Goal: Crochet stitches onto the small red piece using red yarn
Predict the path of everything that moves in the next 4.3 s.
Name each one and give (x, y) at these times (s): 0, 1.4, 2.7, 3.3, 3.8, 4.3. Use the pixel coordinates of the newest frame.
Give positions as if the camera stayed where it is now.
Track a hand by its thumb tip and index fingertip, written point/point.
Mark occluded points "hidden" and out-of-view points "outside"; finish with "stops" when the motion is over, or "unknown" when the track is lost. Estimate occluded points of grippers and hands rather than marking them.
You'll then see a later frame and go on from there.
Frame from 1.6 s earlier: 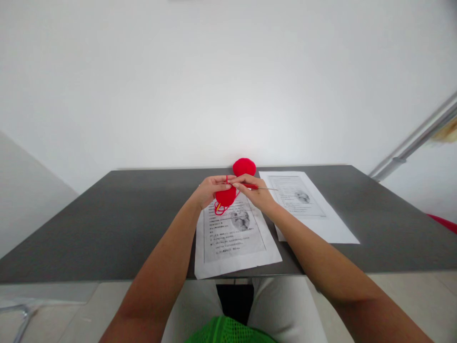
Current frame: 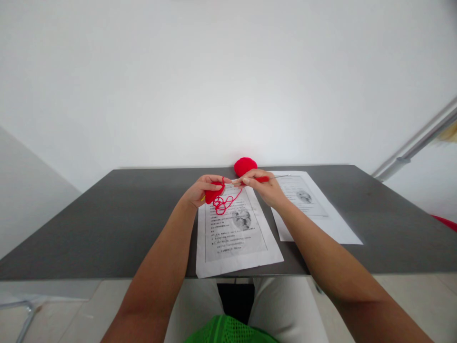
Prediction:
small red crochet piece: (213, 194) (225, 191) (227, 192) (229, 193) stops
red-handled crochet hook: (261, 179) (258, 182) (258, 183) (249, 190) (251, 193) (248, 197)
left hand: (223, 189)/(229, 183) (231, 184)/(233, 179) (232, 184)/(231, 184) (232, 183)/(234, 184) (234, 184)/(235, 177) (236, 180)/(237, 177)
right hand: (242, 179)/(240, 183) (238, 182)/(237, 182) (240, 182)/(241, 187) (237, 186)/(236, 191) (237, 189)/(233, 189) (236, 187)/(230, 185)

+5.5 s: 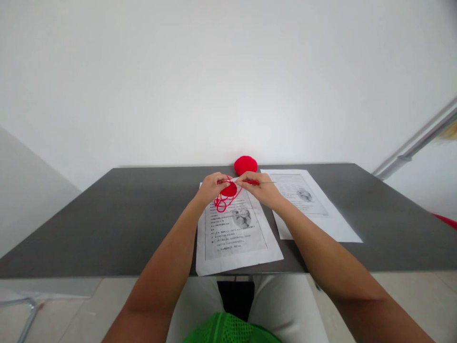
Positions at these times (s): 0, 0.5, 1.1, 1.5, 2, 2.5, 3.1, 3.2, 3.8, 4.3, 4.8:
small red crochet piece: (228, 190) (228, 191) (227, 199) (227, 201) (231, 195) (231, 186) (226, 190) (225, 191) (220, 194) (212, 192) (210, 195)
red-handled crochet hook: (253, 182) (258, 175) (253, 182) (254, 195) (254, 188) (251, 189) (254, 188) (255, 188) (256, 189) (258, 183) (259, 183)
left hand: (228, 184)/(233, 182) (230, 184)/(231, 183) (231, 192)/(231, 190) (231, 193)/(231, 191) (235, 191)/(237, 185) (235, 180)/(236, 171) (232, 183)/(237, 174) (232, 183)/(237, 174) (230, 187)/(235, 175) (223, 185)/(231, 178) (222, 189)/(231, 182)
right hand: (238, 183)/(237, 185) (240, 177)/(241, 178) (236, 184)/(234, 186) (236, 191)/(232, 193) (235, 187)/(231, 188) (237, 180)/(236, 183) (236, 184)/(235, 185) stops

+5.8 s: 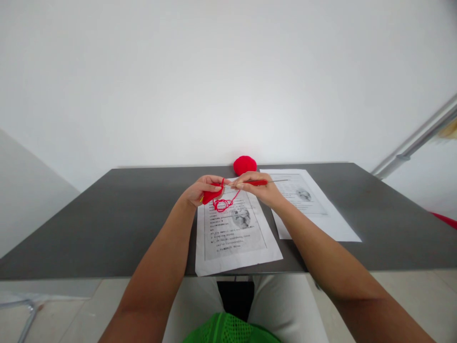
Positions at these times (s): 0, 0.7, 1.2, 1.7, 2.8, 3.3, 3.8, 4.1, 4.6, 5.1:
small red crochet piece: (211, 194) (211, 195) (220, 192) (225, 194) stops
red-handled crochet hook: (258, 183) (259, 181) (259, 184) (255, 185) (259, 180) (257, 184) (253, 187) (250, 190) (248, 193) (259, 181)
left hand: (221, 190)/(229, 185) (221, 190)/(228, 184) (228, 187)/(226, 184) (234, 189)/(238, 179) (230, 186)/(231, 180) (228, 186)/(231, 181) (229, 184)/(231, 179) stops

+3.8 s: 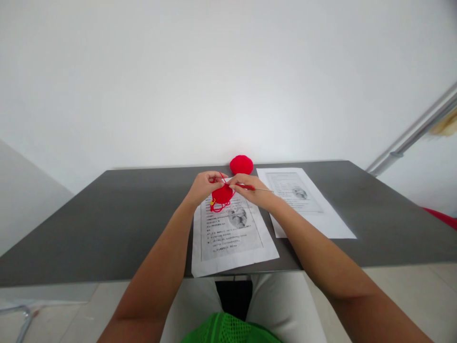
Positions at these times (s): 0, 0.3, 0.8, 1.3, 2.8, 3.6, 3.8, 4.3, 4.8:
red-handled crochet hook: (248, 187) (246, 190) (244, 192) (254, 181) (257, 181) (254, 185) (255, 180) (256, 183) (250, 188)
right hand: (231, 186)/(230, 190) (229, 188)/(230, 192) (229, 188)/(227, 191) (233, 181)/(233, 184) (235, 178)/(234, 180) (234, 181)/(229, 183) (234, 180)/(231, 183) (235, 184)/(233, 187) (231, 184)/(231, 188)

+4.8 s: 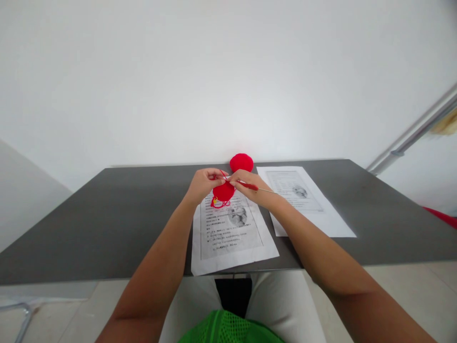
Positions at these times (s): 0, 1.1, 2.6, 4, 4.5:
red-handled crochet hook: (250, 186) (244, 190) (247, 187) (249, 180) (250, 174)
left hand: (227, 181)/(226, 179) (227, 180)/(227, 177) (226, 174)/(225, 168) (223, 182)/(222, 181) (222, 181)/(220, 180)
right hand: (231, 182)/(231, 187) (228, 182)/(228, 188) (232, 185)/(228, 179) (236, 182)/(232, 184) (237, 173)/(238, 175)

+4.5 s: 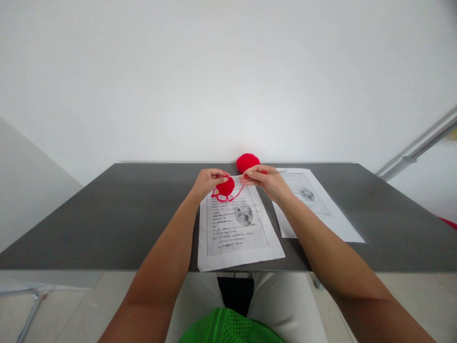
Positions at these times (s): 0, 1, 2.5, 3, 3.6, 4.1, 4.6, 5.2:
small red crochet piece: (226, 186) (224, 186) (229, 181) (227, 189) (218, 186) (214, 189) stops
red-handled crochet hook: (259, 173) (261, 178) (254, 183) (256, 182) (261, 174) (262, 178) stops
left hand: (229, 180)/(228, 178) (232, 179)/(229, 178) (232, 176)/(236, 169) (234, 181)/(240, 173) (228, 178)/(232, 169) (224, 183)/(232, 179) (221, 185)/(230, 181) (221, 187)/(228, 182)
right hand: (246, 172)/(246, 174) (244, 175)/(239, 177) (240, 179)/(236, 180) (239, 180)/(235, 181) (245, 171)/(241, 174) (244, 179)/(240, 180) (244, 182)/(241, 183) (244, 183)/(242, 184)

